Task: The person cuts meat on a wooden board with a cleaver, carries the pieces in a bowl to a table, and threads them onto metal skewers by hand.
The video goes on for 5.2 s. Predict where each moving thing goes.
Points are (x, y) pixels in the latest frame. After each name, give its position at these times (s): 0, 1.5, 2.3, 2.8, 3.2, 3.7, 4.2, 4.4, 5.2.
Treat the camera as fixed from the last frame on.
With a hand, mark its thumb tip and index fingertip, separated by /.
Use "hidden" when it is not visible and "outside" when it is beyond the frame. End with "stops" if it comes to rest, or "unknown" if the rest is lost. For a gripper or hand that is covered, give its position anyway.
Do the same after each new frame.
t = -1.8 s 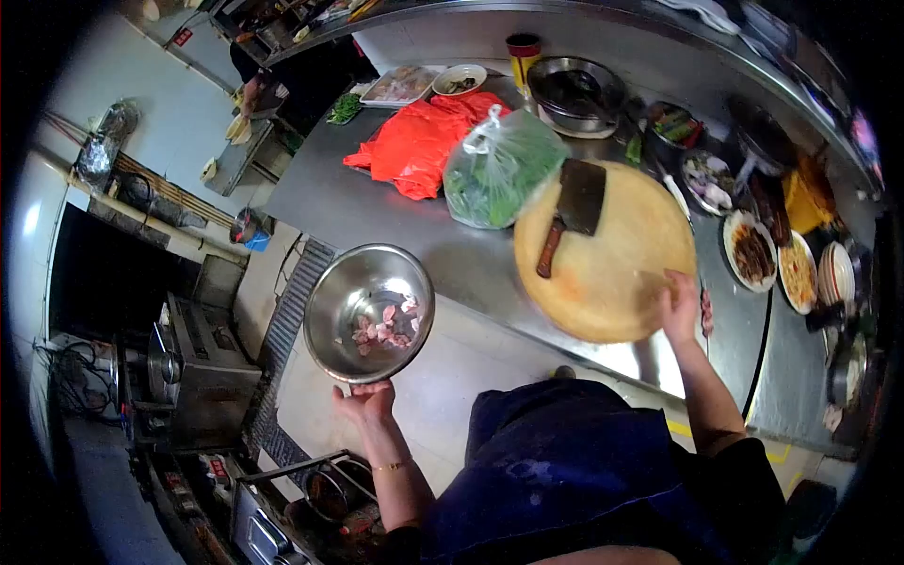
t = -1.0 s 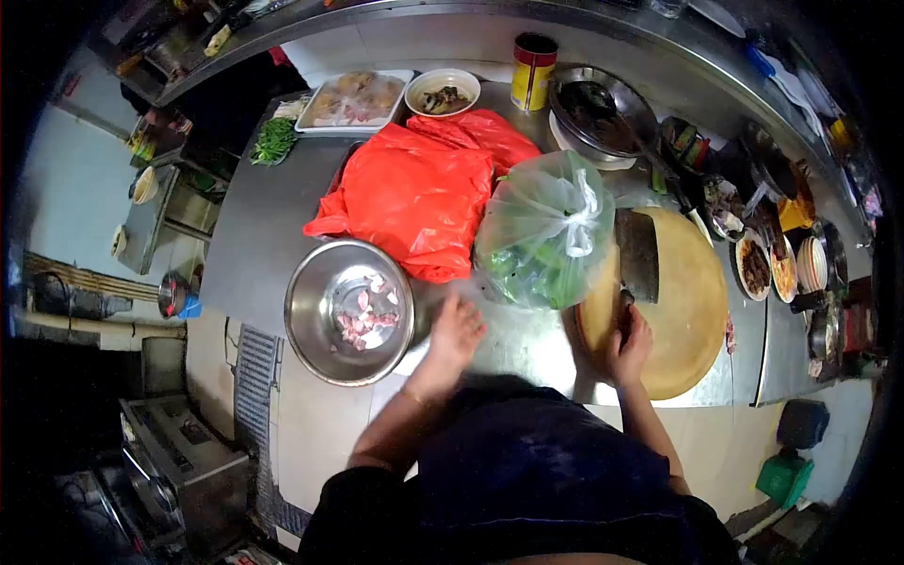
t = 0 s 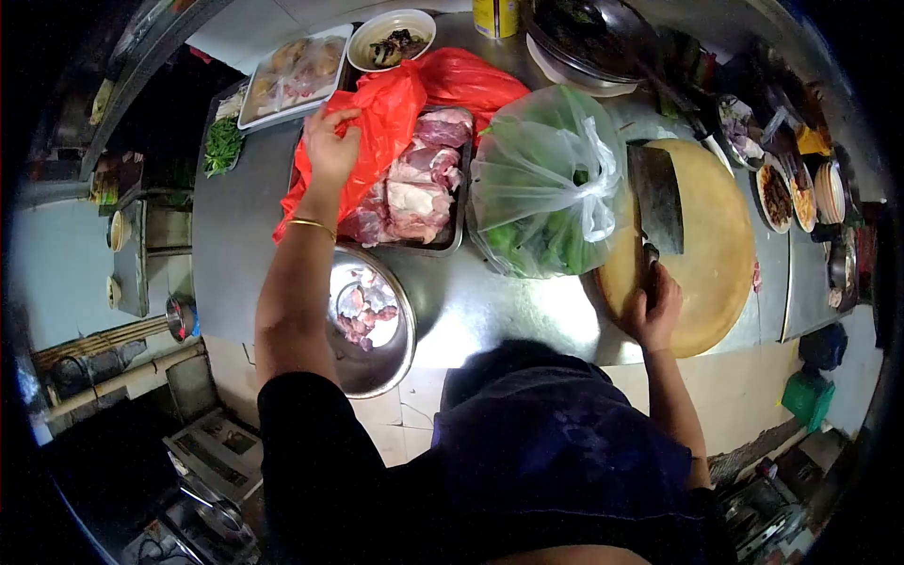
cleaver with wooden handle: (657, 212) (653, 207) (726, 264) (703, 327) (684, 328) (659, 300) (679, 310) (673, 329) (660, 306)
chunk of raw red meat: (442, 130) (453, 121) (690, 302) (672, 310) (670, 306) (668, 300) (665, 309) stops
left hand: (360, 128)/(355, 113) (454, 129)/(443, 108) (685, 310)/(698, 294) (673, 328)/(675, 316) (677, 322)/(676, 310) (679, 323)/(676, 318) (669, 325)/(670, 317) stops
right hand: (645, 294)/(659, 265) (648, 294)/(664, 265) (753, 345)/(755, 320) (742, 380)/(748, 360) (735, 376)/(735, 356) (714, 349)/(713, 333) (728, 357)/(729, 333) (731, 372)/(731, 349) (709, 354)/(710, 336)

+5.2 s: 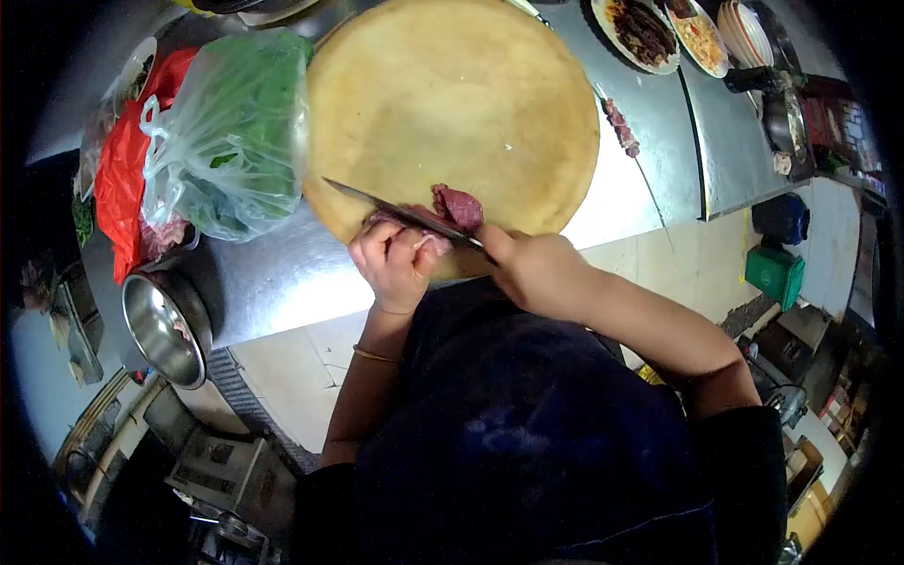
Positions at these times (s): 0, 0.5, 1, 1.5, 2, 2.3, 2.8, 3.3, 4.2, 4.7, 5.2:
cleaver with wooden handle: (410, 216) (440, 248) (437, 243) (401, 219) (489, 167) (544, 146) (524, 176) (533, 203) (496, 187) (412, 231) (380, 199)
chunk of raw red meat: (410, 226) (403, 228) (404, 237) (397, 244) (402, 276) (300, 258) (136, 151) hidden hidden hidden hidden
slice of raw red meat: hidden hidden hidden (420, 192) (420, 192) (420, 192) (420, 192) (457, 205) (391, 202) (391, 196) (391, 191)
left hand: (427, 235)/(417, 230) (433, 244)/(412, 241) (423, 245)/(413, 240) (422, 245)/(406, 241) (396, 288)/(400, 274) (311, 267)/(303, 260) (133, 166)/(126, 149) (446, 204)/(481, 168) (397, 246)/(400, 225) (396, 234)/(392, 220) (392, 235)/(394, 221)
right hand: (500, 270)/(489, 243) (547, 320)/(537, 283) (527, 314)/(523, 283) (473, 261)/(465, 236) (538, 202)/(539, 211) (597, 195)/(588, 204) (551, 242)/(549, 236) (541, 293)/(549, 280) (557, 281)/(559, 242) (493, 306)/(490, 279) (460, 271)/(457, 249)

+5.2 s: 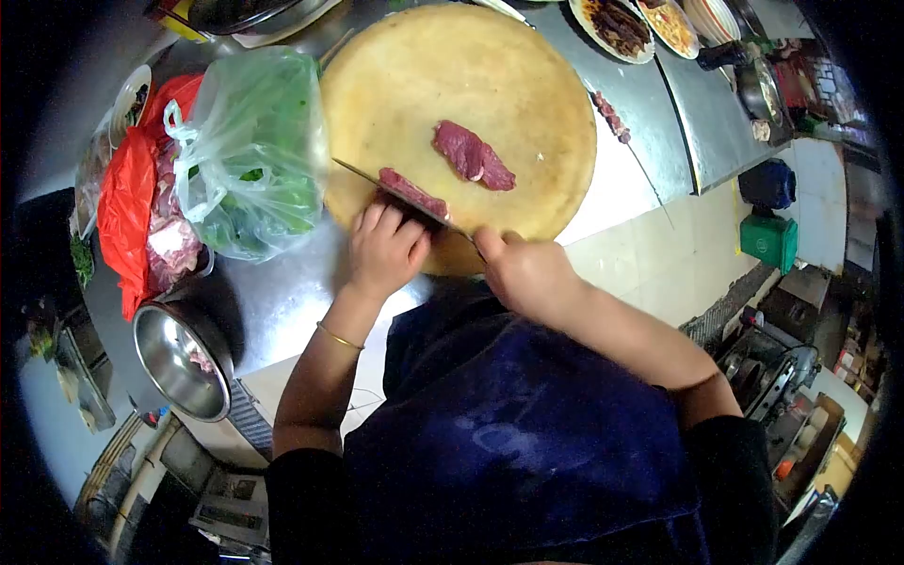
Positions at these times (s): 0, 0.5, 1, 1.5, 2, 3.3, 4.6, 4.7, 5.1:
cleaver with wooden handle: (408, 201) (485, 219) (446, 235) (492, 238) (518, 209) (470, 228) (590, 197) (588, 196) (513, 240)
slice of raw red meat: (411, 196) (413, 215) (404, 209) (411, 222) (392, 225) (408, 223) hidden hidden hidden
strip of raw red meat: hidden hidden hidden hidden hidden (500, 216) (521, 221) (509, 209) (396, 199)
left hand: (418, 237)/(419, 224) (419, 242)/(415, 226) (421, 245)/(420, 234) (433, 240)/(423, 238) (403, 235)/(406, 214) (408, 240)/(407, 235) (516, 219)/(519, 209) (502, 187)/(500, 182) (382, 210)/(368, 201)
right hand: (491, 261)/(487, 241) (553, 284)/(554, 257) (526, 300)/(521, 272) (566, 296)/(562, 267) (560, 287)/(558, 258) (541, 281)/(540, 248) (615, 282)/(615, 262) (613, 283)/(614, 262) (581, 297)/(576, 266)

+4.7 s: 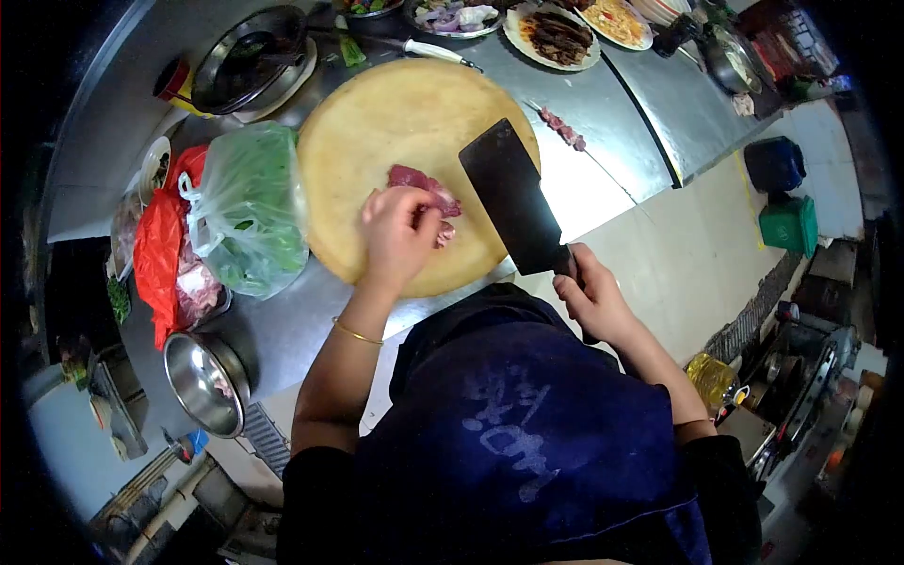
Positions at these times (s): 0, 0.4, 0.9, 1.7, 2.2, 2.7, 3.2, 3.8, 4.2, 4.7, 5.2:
cleaver with wooden handle: (516, 203) (449, 256) (383, 259) (419, 238) (377, 264) (514, 211) (483, 236) (460, 213) (403, 239) (416, 263) (424, 268)
strip of raw red meat: (439, 229) (353, 234) (358, 259) (369, 261) (369, 271) (365, 260) (365, 260) hidden hidden hidden hidden
strip of raw red meat: hidden hidden hidden hidden (401, 215) (391, 206) (381, 198) (377, 234) (373, 258) (374, 268) (367, 282)
left hand: (433, 211)/(430, 207) (344, 245)/(333, 239) (356, 292)/(346, 286) (371, 273)/(364, 269) (374, 278)/(370, 272) (448, 232)/(454, 217) (364, 192)/(362, 184) (361, 262)/(353, 258) (368, 292)/(360, 286) stops
right hand: (556, 283)/(558, 263) (524, 300)/(515, 272) (465, 297)/(455, 274) (498, 289)/(493, 261) (451, 295)/(446, 274) (556, 289)/(560, 277) (543, 315)/(544, 286) (515, 275)/(512, 249) (485, 289)/(479, 262) (496, 299)/(486, 276) (503, 301)/(499, 275)

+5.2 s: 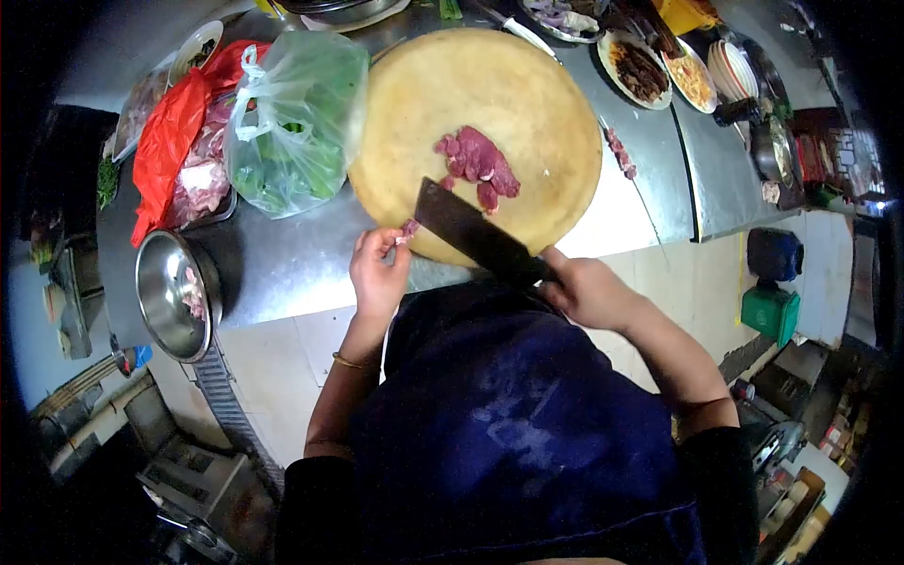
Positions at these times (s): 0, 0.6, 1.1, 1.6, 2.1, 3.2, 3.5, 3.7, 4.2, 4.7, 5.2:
cleaver with wooden handle: (477, 234) (582, 218) (548, 221) (518, 182) (457, 207) (441, 209) (412, 177) (462, 219) (521, 193) (445, 229) (480, 236)
slice of raw red meat: (482, 154) (497, 163) (437, 105) (424, 193) (422, 192) (414, 196) (416, 201) (418, 204) (415, 200) (401, 208) hidden
left hand: (401, 243)/(397, 235) (488, 155)/(508, 139) (437, 101)/(437, 92) (428, 232)/(431, 196) (418, 217)/(419, 205) (414, 220)/(413, 207) (416, 216)/(414, 206) (419, 218)/(418, 208) (434, 209)/(417, 190) (400, 229)/(390, 219) (391, 212)/(386, 204)
right hand: (546, 290)/(549, 264) (593, 287)/(603, 278) (580, 302)/(587, 283) (556, 262)/(562, 237) (511, 283)/(516, 259) (503, 285)/(507, 268) (473, 254)/(479, 229) (518, 285)/(524, 263) (558, 285)/(560, 260) (520, 292)/(521, 268) (544, 291)/(542, 270)

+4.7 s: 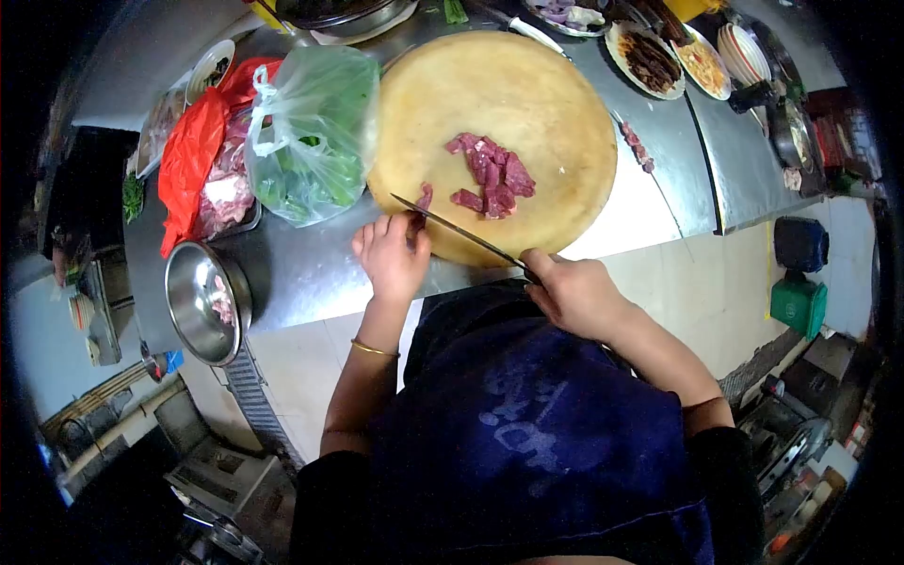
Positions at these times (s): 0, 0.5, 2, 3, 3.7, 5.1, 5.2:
cleaver with wooden handle: (460, 232) (496, 237) (485, 239) (580, 200) (503, 207) (474, 240) (467, 239)
strip of raw red meat: (468, 201) (468, 201) (468, 201) (508, 203) (439, 176) (426, 223) (425, 224)
left hand: (419, 233)/(408, 223) (410, 217)/(404, 209) (400, 254)/(393, 246) (490, 215)/(505, 195) (421, 181)/(415, 170) (425, 235)/(416, 223) (425, 236)/(418, 229)
right hand: (536, 291)/(536, 267) (560, 289)/(558, 268) (549, 298)/(553, 272) (608, 287)/(612, 274) (545, 269)/(554, 249) (540, 297)/(547, 274) (535, 296)/(539, 276)

